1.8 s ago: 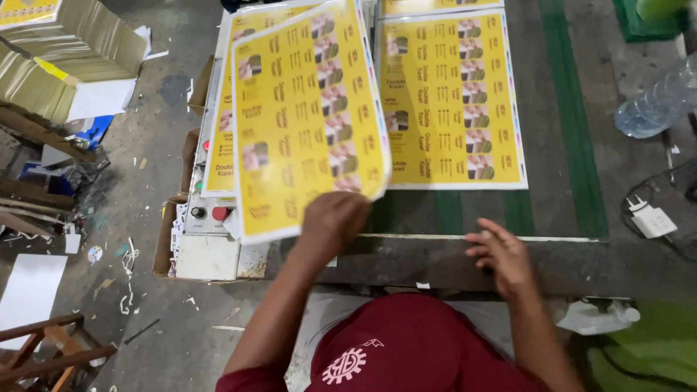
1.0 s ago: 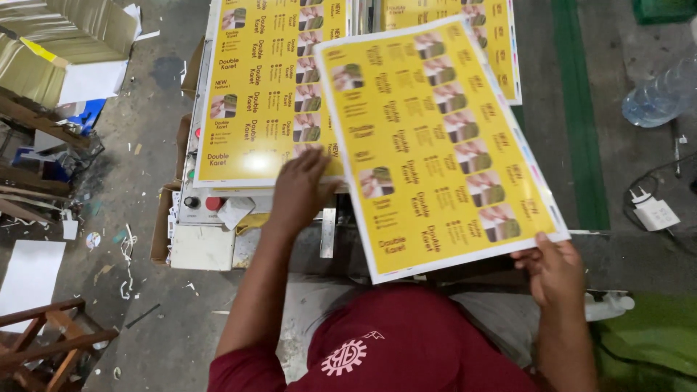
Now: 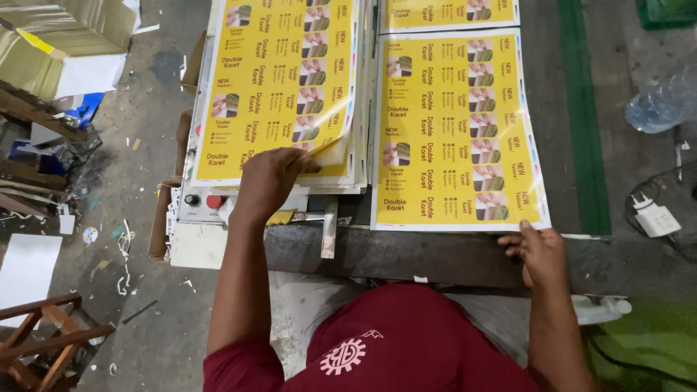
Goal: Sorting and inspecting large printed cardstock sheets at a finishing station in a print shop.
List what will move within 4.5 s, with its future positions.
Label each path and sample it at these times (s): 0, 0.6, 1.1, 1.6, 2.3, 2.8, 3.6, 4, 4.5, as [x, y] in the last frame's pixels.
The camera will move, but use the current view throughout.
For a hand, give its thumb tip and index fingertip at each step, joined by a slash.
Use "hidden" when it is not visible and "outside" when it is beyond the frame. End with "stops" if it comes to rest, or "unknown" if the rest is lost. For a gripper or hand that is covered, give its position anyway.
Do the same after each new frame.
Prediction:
yellow printed sheet: [455, 131] outside outside outside outside outside outside outside hidden
yellow printed sheet: [278, 87] [268, 79] [360, 129] [463, 142] [460, 138] [470, 122] outside stops
yellow printed sheet: hidden [331, 151] [331, 151] [331, 151] [279, 87] [277, 87] [249, 78] [322, 129] [444, 127]
left hand: [307, 160]/[305, 160] [295, 161]/[298, 158] [442, 234]/[435, 223] [342, 194]/[325, 160] [319, 168]/[318, 166] [309, 175]/[305, 178] [274, 159]/[279, 151] [421, 231]/[421, 212] [349, 194]/[331, 167]
right hand: [526, 225]/[522, 224] [515, 200]/[515, 189] [456, 221]/[446, 220] [551, 243]/[547, 239] [525, 231]/[520, 232] [531, 200]/[529, 197] [490, 139]/[493, 131] [431, 212]/[414, 206] [534, 224]/[532, 216]

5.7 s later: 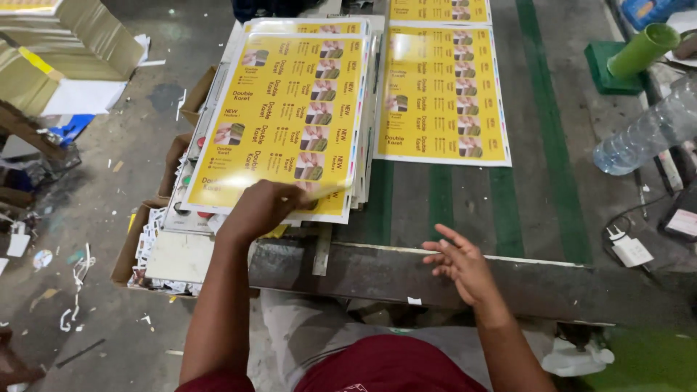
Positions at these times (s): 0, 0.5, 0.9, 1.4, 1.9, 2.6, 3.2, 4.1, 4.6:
yellow printed sheet: [283, 118] [382, 145] [459, 170] [453, 162] [463, 61] [463, 61] [463, 61] [463, 61] hidden
yellow printed sheet: hidden [259, 134] [301, 132] [300, 140] [319, 159] [453, 192] [458, 199] [452, 41] [452, 41]
yellow printed sheet: hidden hidden hidden hidden [230, 110] [230, 110] [295, 111] [308, 122] [402, 178]
left hand: [297, 199]/[300, 196] [415, 259]/[413, 245] [349, 244]/[338, 210] [318, 223]/[319, 214] [347, 240]/[350, 232] [337, 198]/[329, 177] [308, 201]/[309, 188] [329, 195]/[331, 191] [402, 260]/[399, 239]
right hand: [445, 243]/[440, 227] [416, 256]/[402, 244] [510, 267]/[508, 257] [504, 234]/[500, 230] [463, 236]/[461, 221] [524, 281]/[522, 273] [511, 294]/[506, 293] [458, 262]/[452, 244] [467, 263]/[467, 249]

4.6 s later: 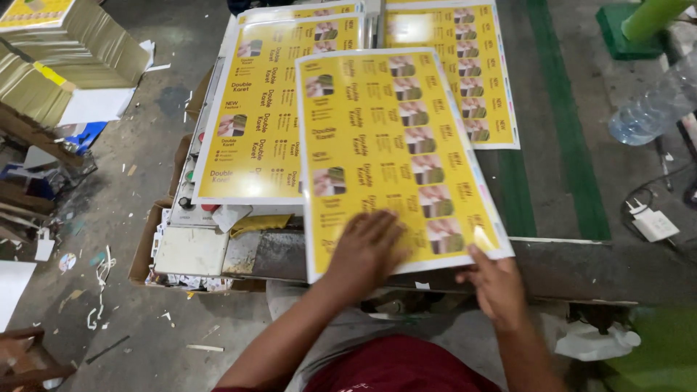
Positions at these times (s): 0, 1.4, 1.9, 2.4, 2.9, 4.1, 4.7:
yellow printed sheet: [394, 161] [450, 141] [455, 51] [455, 51] [455, 51] [455, 51] hidden
yellow printed sheet: [267, 109] [289, 110] [320, 115] [408, 158] [483, 191] [446, 47] [446, 47]
yellow printed sheet: hidden hidden [228, 141] [228, 141] [293, 116] [356, 156] [438, 189]
left hand: [404, 247]/[400, 227] [290, 179]/[284, 189] [352, 197]/[356, 192] [393, 242]/[391, 226] [313, 212]/[315, 194] [412, 254]/[412, 232] [331, 189]/[312, 163]
right hand: [474, 248]/[474, 235] [525, 239]/[529, 226] [471, 251]/[467, 231] [488, 259]/[484, 249] [563, 293]/[556, 289] [449, 269]/[440, 249] [543, 272]/[538, 264]

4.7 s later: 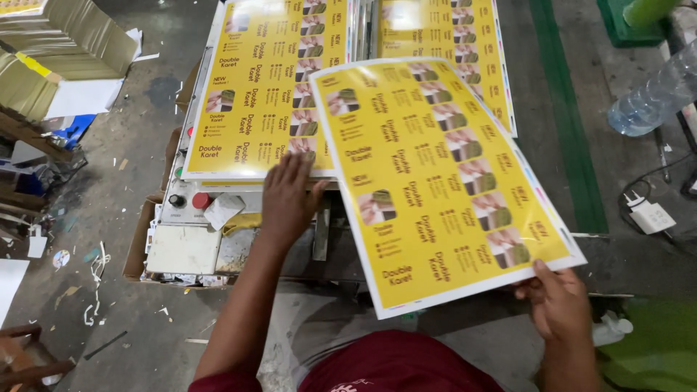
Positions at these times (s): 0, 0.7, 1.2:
yellow printed sheet: [436, 183] [474, 194] [453, 155]
yellow printed sheet: [267, 82] [283, 89] [288, 106]
left hand: [326, 184]/[307, 158] [298, 163]/[299, 160] [305, 173]/[301, 176]
right hand: [540, 265]/[536, 257] [557, 291]/[553, 289] [510, 242]/[508, 237]

